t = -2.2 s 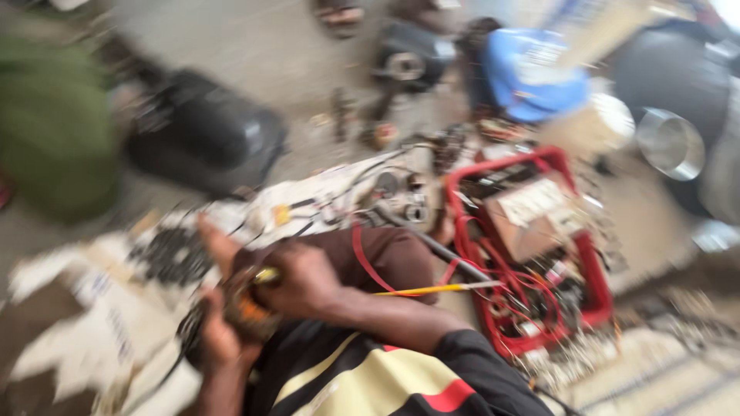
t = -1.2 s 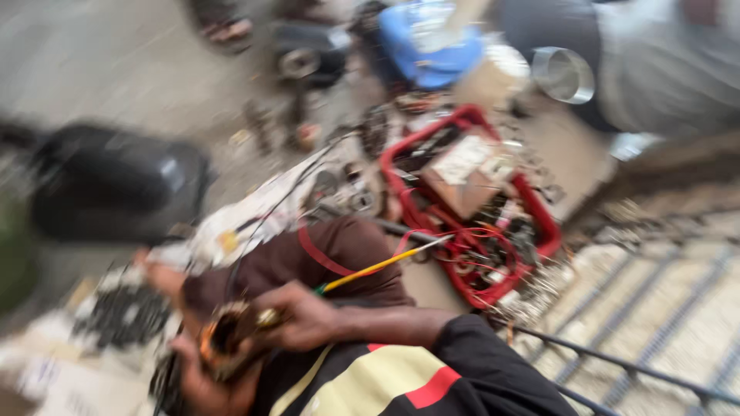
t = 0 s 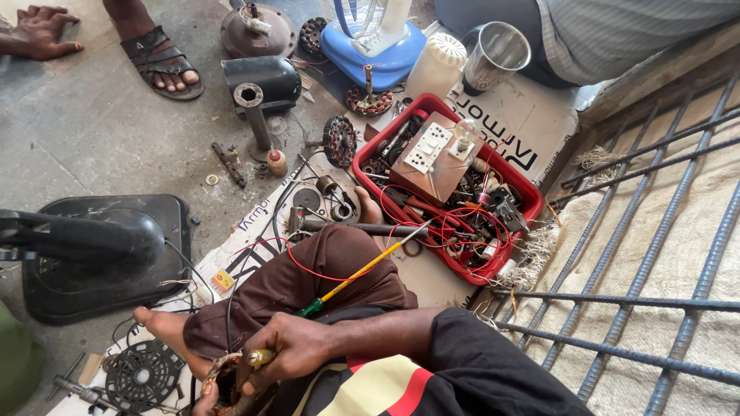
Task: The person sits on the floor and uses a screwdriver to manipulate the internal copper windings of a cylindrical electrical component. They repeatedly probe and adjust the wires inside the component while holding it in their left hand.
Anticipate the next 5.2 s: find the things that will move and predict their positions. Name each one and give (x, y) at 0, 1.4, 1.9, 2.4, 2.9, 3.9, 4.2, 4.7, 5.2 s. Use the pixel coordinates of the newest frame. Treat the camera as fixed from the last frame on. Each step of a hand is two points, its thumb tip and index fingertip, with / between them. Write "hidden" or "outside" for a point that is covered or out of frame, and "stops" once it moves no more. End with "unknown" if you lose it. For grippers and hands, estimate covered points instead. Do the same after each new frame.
copper-wound motor stator: (231, 385) (247, 392) (219, 395) (173, 410) outside outside outside outside outside
short yellow-handled screwdriver: (259, 358) (285, 362) (250, 367) (244, 343) (234, 335) (217, 330) (202, 353) (201, 361) (200, 365)
left hand: (176, 375)/(206, 352) (211, 399)/(214, 384) (185, 384)/(212, 360) outside/(150, 388) outside/(116, 414) outside outside outside outside
right hand: (251, 392)/(251, 387) (279, 394)/(268, 390) (239, 403)/(236, 397) (227, 382)/(224, 375) (228, 356)/(215, 343) (232, 322)/(223, 309) (223, 342)/(215, 324) (218, 355)/(210, 335) (220, 356)/(210, 338)

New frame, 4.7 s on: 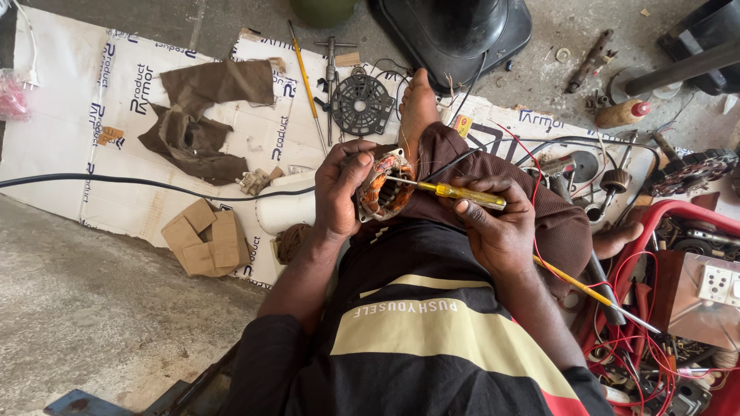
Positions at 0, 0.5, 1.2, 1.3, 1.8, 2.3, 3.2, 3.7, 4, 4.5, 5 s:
copper-wound motor stator: (385, 184) (389, 186) (388, 184) (388, 184) (382, 181) (368, 178) (418, 213) (421, 221) (419, 223) stops
short yellow-handled screwdriver: (449, 192) (445, 193) (440, 196) (440, 195) (458, 184) (500, 189) (557, 198) (496, 195) (486, 195) (483, 191) (484, 187)
left hand: (363, 159)/(371, 149) (369, 159)/(375, 150) (373, 157)/(373, 148) (375, 157)/(373, 148) (365, 150)/(368, 147) (339, 135)/(374, 143) (397, 171)/(425, 182) (405, 176)/(438, 197) (406, 177)/(438, 199) (406, 177)/(443, 202) (406, 178)/(446, 209)
right hand: (461, 206)/(477, 190) (462, 208)/(474, 191) (456, 210)/(468, 191) (456, 210)/(468, 191) (475, 195)/(484, 185) (518, 185)/(511, 180) (583, 208)/(567, 185) (489, 200)/(494, 188) (479, 200)/(484, 188) (480, 194)/(483, 184) (478, 189)/(478, 183)

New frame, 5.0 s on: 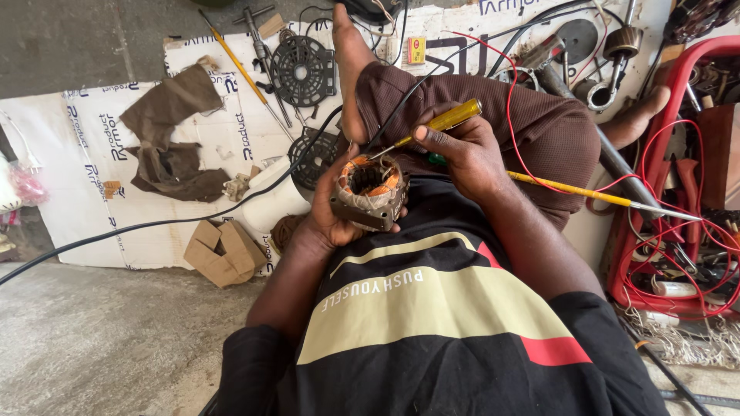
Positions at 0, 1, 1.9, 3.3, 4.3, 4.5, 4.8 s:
short yellow-handled screwdriver: (428, 129) (439, 142) (441, 148) (438, 135) (431, 154) (440, 150) (441, 154)
left hand: (346, 148)/(396, 167) (359, 148)/(393, 157) (359, 151)/(391, 158) (353, 146)/(386, 154) (352, 148)/(387, 156) stops
right hand: (421, 134)/(421, 126) (435, 150)/(438, 137) (435, 155)/(438, 143) (435, 139)/(441, 128) (424, 164)/(430, 152) (433, 158)/(439, 145) (432, 160)/(439, 150)

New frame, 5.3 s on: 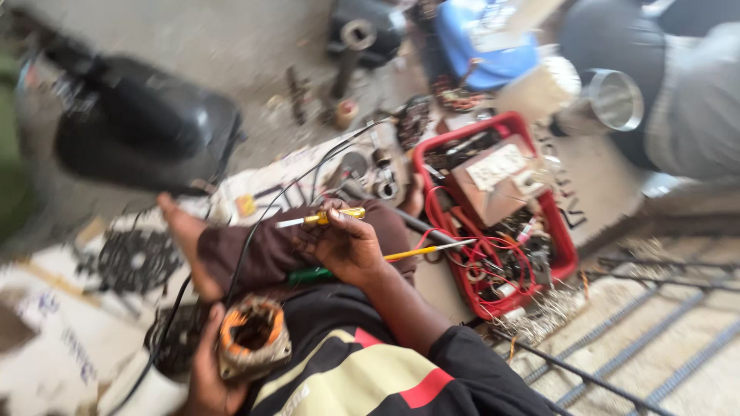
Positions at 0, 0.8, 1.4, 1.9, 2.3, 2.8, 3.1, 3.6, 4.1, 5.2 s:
copper-wound motor stator: (253, 336) (261, 320) (256, 325) (258, 321) (236, 326) (232, 326) (228, 329) (215, 335) (221, 337) (259, 327)
short yellow-handled screwdriver: (320, 218) (367, 202) (327, 258) (312, 275) (317, 272) (300, 288) (288, 289) (286, 296) (314, 265) (277, 308)
left hand: (218, 311)/(248, 298) (244, 338)/(232, 313) (216, 317)/(232, 314) (216, 312)/(236, 313) (191, 315)/(222, 298) (184, 317)/(223, 299) (181, 317)/(231, 296) (177, 320)/(226, 304) (177, 319)/(226, 298) (222, 306)/(252, 294)
right hand: (335, 215)/(327, 207) (370, 214)/(354, 203) (327, 268)/(317, 256) (318, 283)/(301, 274) (319, 282)/(309, 267) (291, 305)/(282, 287) (279, 301)/(267, 284) (278, 315)/(268, 295) (281, 284)/(269, 278) (280, 319)/(261, 319)

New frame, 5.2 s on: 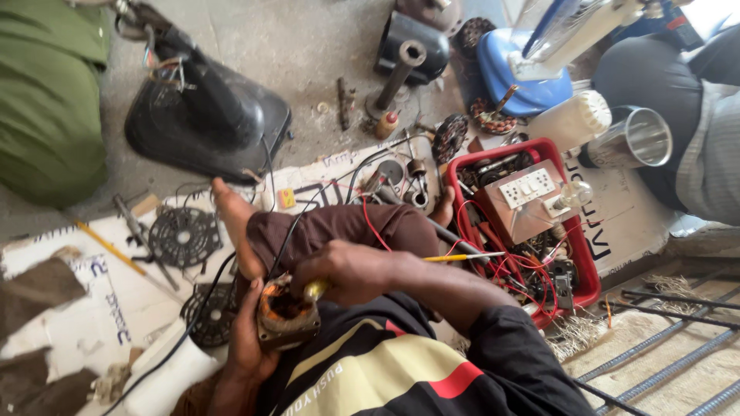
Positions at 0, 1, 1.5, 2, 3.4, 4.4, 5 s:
copper-wound motor stator: (287, 311) (267, 306) (267, 302) (278, 300) (267, 283) (253, 250) (259, 244)
short yellow-handled screwdriver: (314, 290) (313, 282) (311, 280) (306, 270) (330, 264) (295, 233) (294, 239)
left hand: (255, 286)/(283, 278) (231, 285)/(269, 277) (227, 285)/(264, 275) (228, 287)/(265, 276) (245, 251)/(269, 248) (206, 244)/(234, 233) (216, 235)/(248, 239)
right hand: (316, 301)/(299, 298) (295, 312)/(290, 291) (295, 294)/(288, 282) (309, 285)/(308, 281) (305, 263)/(307, 272) (273, 244)/(279, 241) (284, 243)/(285, 232)

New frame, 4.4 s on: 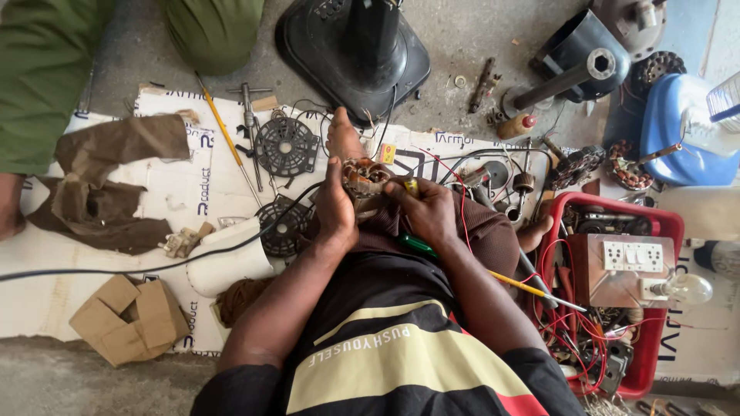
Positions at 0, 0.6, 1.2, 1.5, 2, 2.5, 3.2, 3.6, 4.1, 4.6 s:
short yellow-handled screwdriver: (410, 188) (407, 193) (410, 201) (424, 217) (504, 191) (435, 189) (420, 195) (415, 190) (404, 194) (653, 206)
left hand: (332, 161)/(353, 162) (345, 157)/(362, 174) (347, 159)/(366, 177) (351, 161)/(368, 183) (348, 162)/(367, 185) (348, 163)/(364, 183) (346, 165)/(361, 175) (344, 157)/(359, 164) (341, 161)/(360, 184) (328, 167)/(346, 169)
right hand: (388, 188)/(391, 188) (397, 192)/(401, 182) (397, 198)/(399, 192) (415, 209)/(412, 213) (517, 184)/(514, 168) (451, 187)/(461, 172) (437, 195)/(454, 179) (430, 196)/(442, 187) (422, 200)/(429, 191) (647, 214)/(645, 204)

